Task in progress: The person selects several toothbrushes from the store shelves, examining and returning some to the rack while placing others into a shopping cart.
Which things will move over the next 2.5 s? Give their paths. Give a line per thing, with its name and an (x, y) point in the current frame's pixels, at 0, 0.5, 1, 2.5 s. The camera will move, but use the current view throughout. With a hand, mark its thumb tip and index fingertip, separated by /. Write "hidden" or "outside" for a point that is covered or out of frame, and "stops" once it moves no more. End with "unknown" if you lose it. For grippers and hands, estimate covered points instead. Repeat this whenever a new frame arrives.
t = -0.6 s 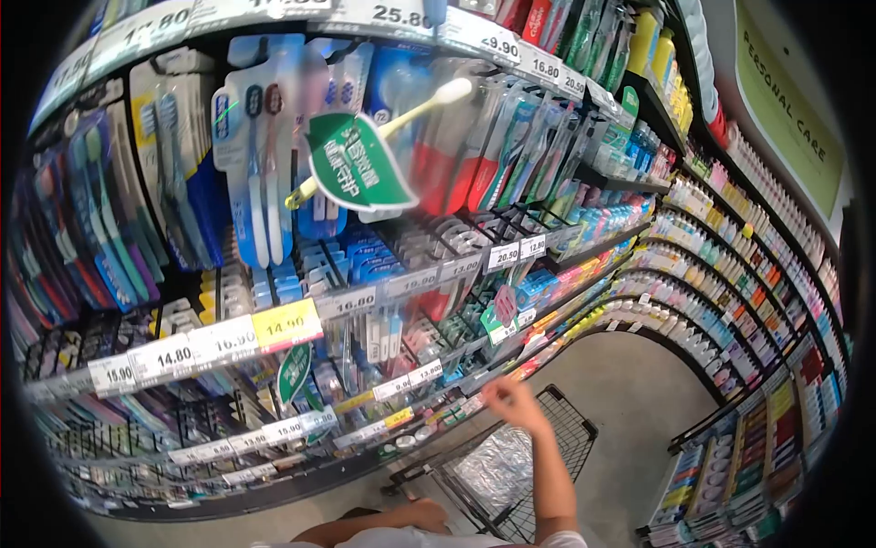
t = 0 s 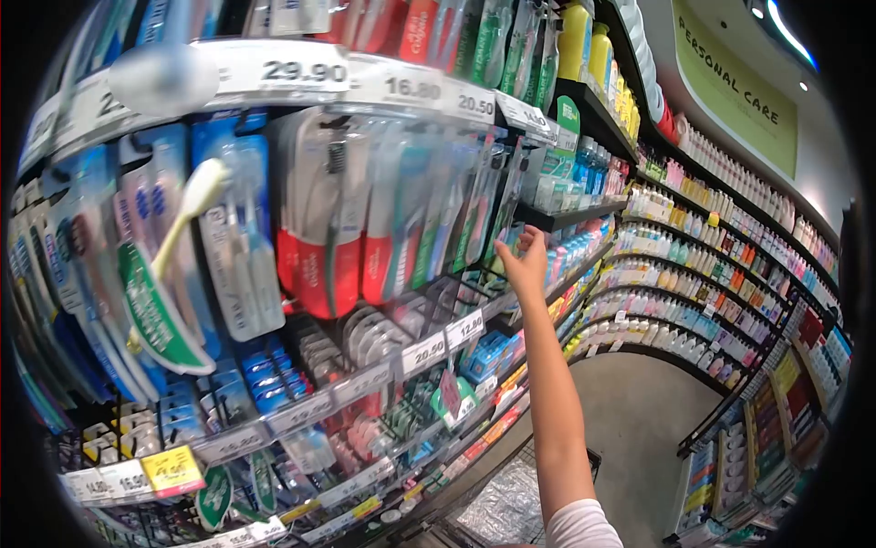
green Darlie toothbrush pack: (512, 199) (512, 204) (521, 206) (493, 512)
right hand: (499, 242)/(527, 228) (496, 239)/(517, 225) (507, 239)/(527, 226) (492, 531)/(502, 519)

